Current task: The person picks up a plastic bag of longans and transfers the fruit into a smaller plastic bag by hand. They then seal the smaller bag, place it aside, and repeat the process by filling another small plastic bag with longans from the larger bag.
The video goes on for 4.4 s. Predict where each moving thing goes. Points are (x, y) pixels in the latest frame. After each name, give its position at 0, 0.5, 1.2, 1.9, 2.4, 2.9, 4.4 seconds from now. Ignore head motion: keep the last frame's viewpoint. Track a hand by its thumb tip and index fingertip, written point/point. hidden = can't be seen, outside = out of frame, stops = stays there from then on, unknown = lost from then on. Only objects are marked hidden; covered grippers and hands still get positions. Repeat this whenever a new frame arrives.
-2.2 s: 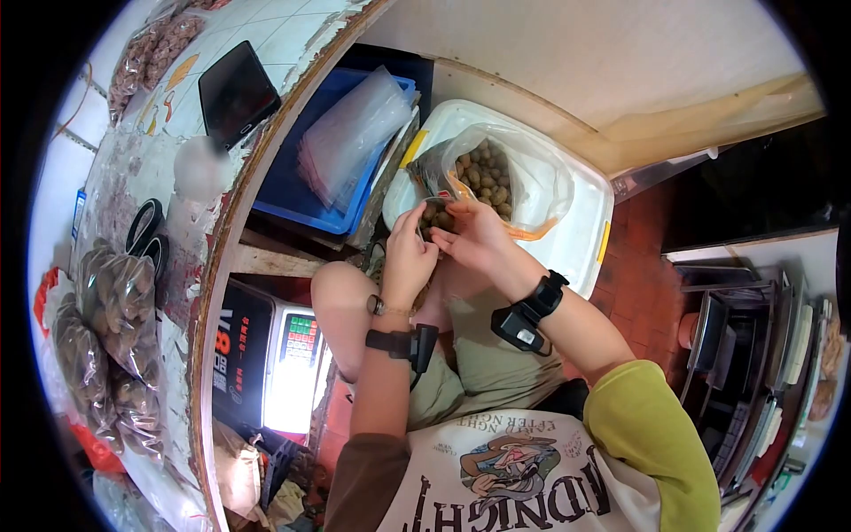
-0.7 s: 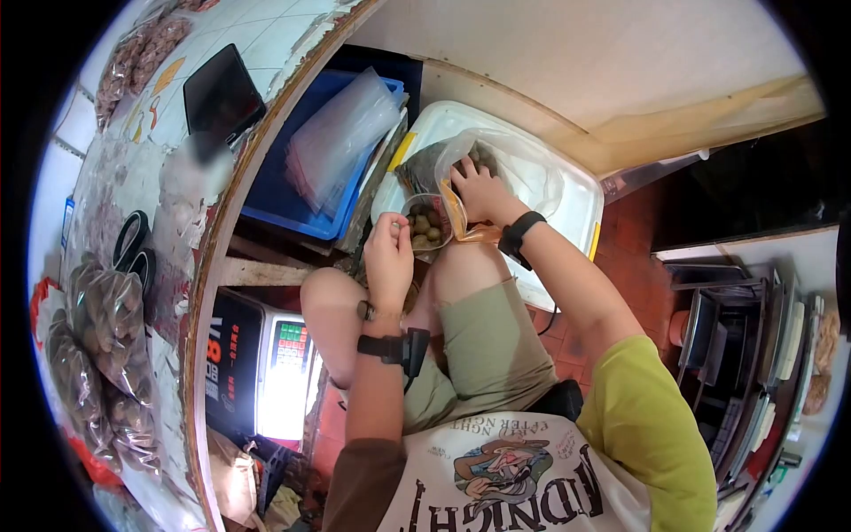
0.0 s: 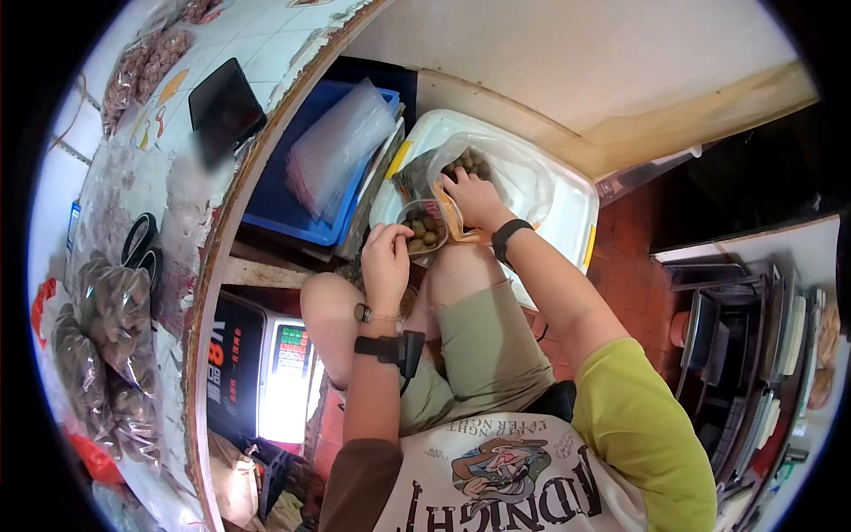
right hand: (454, 203)/(439, 171) (453, 204)/(441, 178) (448, 217)/(443, 185) (449, 226)/(443, 204) (452, 227)/(447, 208) (446, 229)/(438, 211) (500, 172)/(489, 178)

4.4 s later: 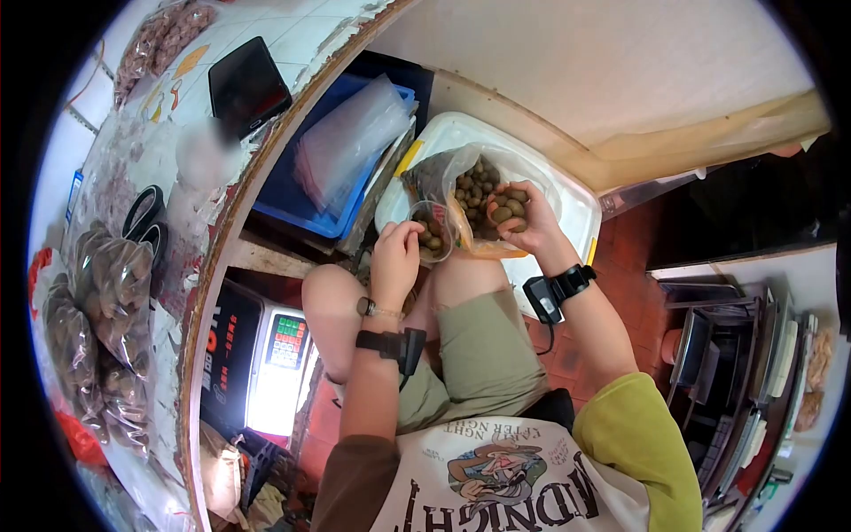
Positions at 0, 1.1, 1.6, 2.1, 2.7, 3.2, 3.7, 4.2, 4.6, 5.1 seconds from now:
handful of longans: (508, 209) (445, 231) (444, 233) (444, 237) (443, 243) (452, 242) (458, 242) (456, 242) (456, 245) (475, 238)
left hand: (413, 228)/(417, 225) (411, 240)/(417, 214) (410, 238)/(415, 213) (409, 239)/(415, 212) (408, 240)/(415, 211) (409, 239)/(415, 211) (406, 237)/(414, 212) (405, 239)/(416, 212) (403, 238)/(414, 212) (421, 248)/(422, 231)
right hand: (513, 179)/(502, 184) (441, 198)/(438, 205) (441, 201)/(439, 199) (441, 204)/(431, 206) (440, 213)/(426, 221) (448, 213)/(432, 210) (451, 210)/(442, 209) (453, 207)/(441, 201) (455, 207)/(437, 200) (472, 199)/(456, 194)

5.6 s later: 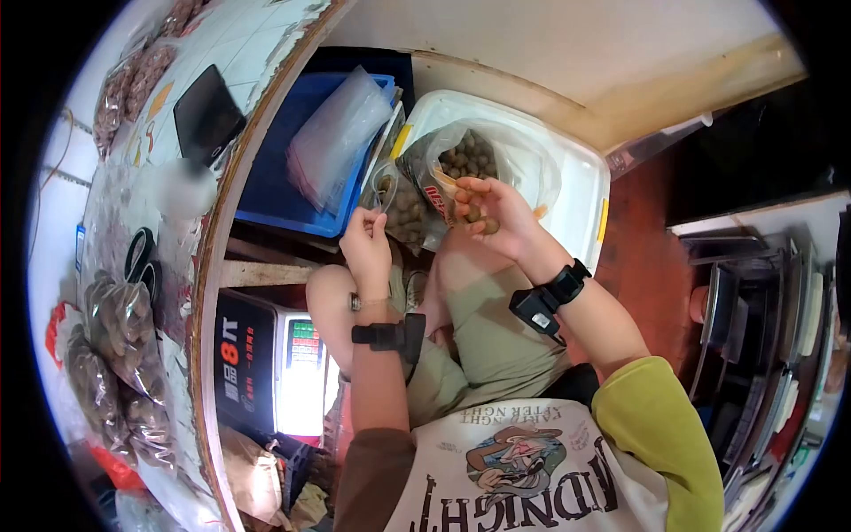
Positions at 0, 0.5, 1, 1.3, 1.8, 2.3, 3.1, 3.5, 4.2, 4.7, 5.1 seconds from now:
small clear zip bag of longans: (403, 210) (415, 216) (417, 211) (426, 216) (417, 218) (423, 219) (415, 232) (418, 220) (415, 211) stops
handful of longans: (479, 217) (498, 211) hidden hidden hidden hidden hidden hidden hidden hidden hidden
left hand: (384, 209)/(377, 213) (405, 218)/(384, 210) (407, 216)/(399, 213) (410, 217)/(407, 213) (384, 211)/(384, 210) (395, 228)/(384, 206) (407, 235)/(396, 215) (397, 222)/(394, 210) (388, 206)/(390, 199) (380, 218)/(377, 216) (378, 218)/(377, 214)
right hand: (478, 178)/(457, 179) (499, 173)/(491, 175) (479, 149)/(475, 138) (440, 180)/(431, 165) (429, 183)/(424, 180) (448, 186)/(445, 182) (422, 218)/(414, 209) (445, 193)/(435, 187) (447, 179)/(437, 168) (451, 182)/(449, 176) (444, 183)/(444, 179)

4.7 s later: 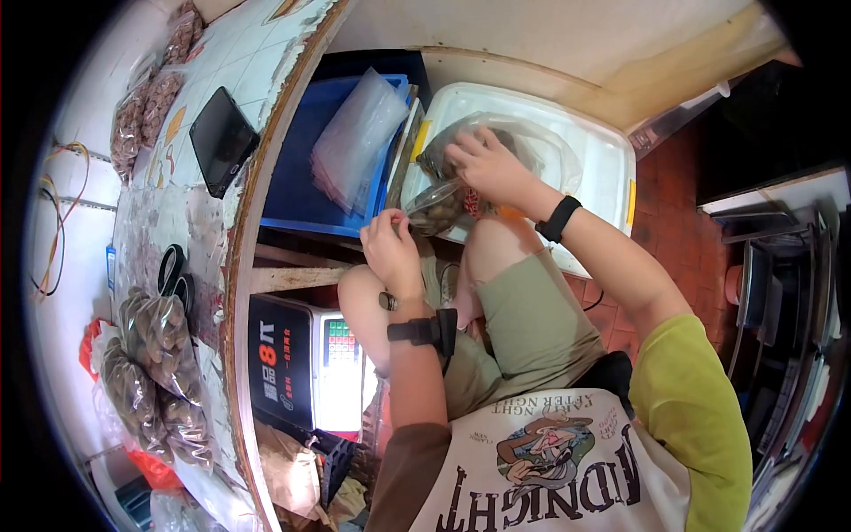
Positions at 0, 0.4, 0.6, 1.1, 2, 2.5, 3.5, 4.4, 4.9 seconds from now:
small clear zip bag of longans: (436, 209) (436, 208) (439, 209) (442, 215) (432, 213) (425, 217) (427, 220) (445, 205) (390, 269)
left hand: (404, 216)/(401, 214) (403, 216)/(401, 212) (417, 212)/(414, 209) (425, 208)/(421, 206) (414, 211)/(411, 209) (403, 223)/(399, 224) (403, 211)/(400, 211) (401, 200)/(403, 204) (315, 278)/(321, 274)
right hand: (471, 174)/(469, 169) (465, 176)/(464, 172) (465, 182)/(462, 179) (456, 188)/(454, 182) (446, 188)/(444, 186) (438, 191)/(434, 190) (424, 203)/(421, 198) (462, 173)/(459, 165) (423, 240)/(395, 190)

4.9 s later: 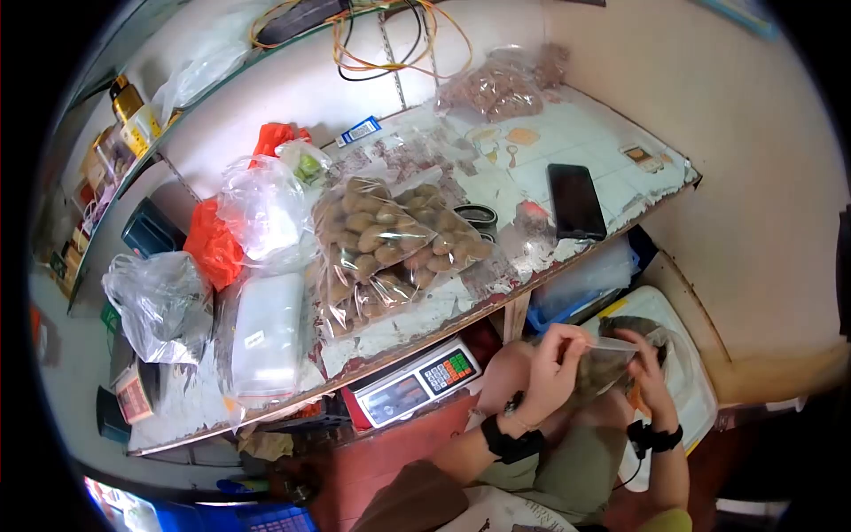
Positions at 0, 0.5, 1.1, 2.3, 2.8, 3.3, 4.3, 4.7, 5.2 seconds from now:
small clear zip bag of longans: (600, 367) (562, 317) (528, 192) (528, 212) (528, 213) (529, 214) (530, 206) stops
left hand: (579, 336)/(581, 337) (544, 276)/(538, 229) (527, 330)/(514, 209) (281, 492)/(368, 496) unknown
right hand: (619, 369)/(623, 332) (559, 376)/(559, 318) (561, 228)/(555, 232) (559, 243)/(557, 242) unknown

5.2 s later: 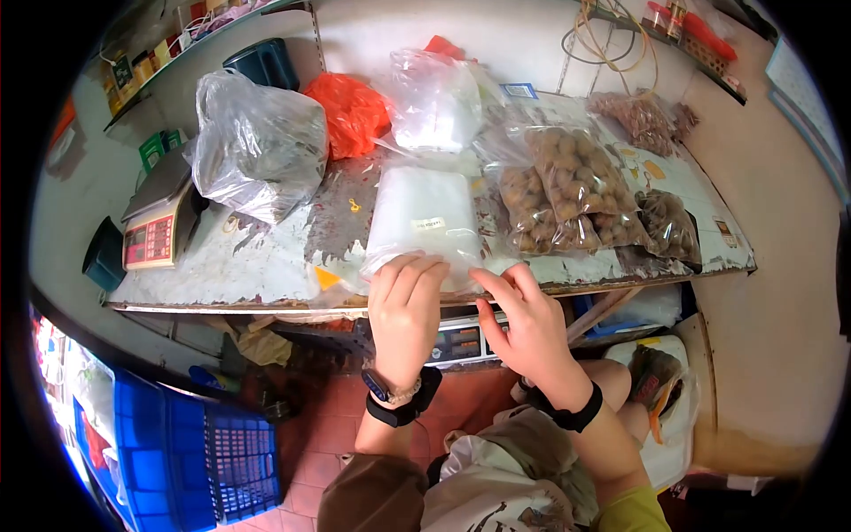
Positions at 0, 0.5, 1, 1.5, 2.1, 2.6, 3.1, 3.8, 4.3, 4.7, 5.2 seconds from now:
empty clear zip bag: hidden hidden hidden (425, 258) (513, 351) (671, 373) (679, 414) (676, 401) (670, 397) (663, 402) (653, 414)
left hand: (439, 281)/(443, 263) (427, 282)/(420, 268) (432, 279)/(409, 263) (443, 290)/(449, 256) (455, 286)/(439, 244) outside (753, 517)/(759, 520) (741, 486)/(773, 467) (744, 473)/(769, 459) (730, 485)/(747, 481) (623, 417)/(620, 408)
right hand: (485, 301)/(476, 270) (464, 282)/(459, 268) (458, 274)/(458, 266) (468, 259)/(471, 256) (610, 342)/(606, 334) (718, 379)/(714, 374) (715, 423)/(713, 419) (696, 406)/(693, 403) (688, 404)/(685, 401) (680, 402)/(678, 399) (694, 421)/(691, 420)

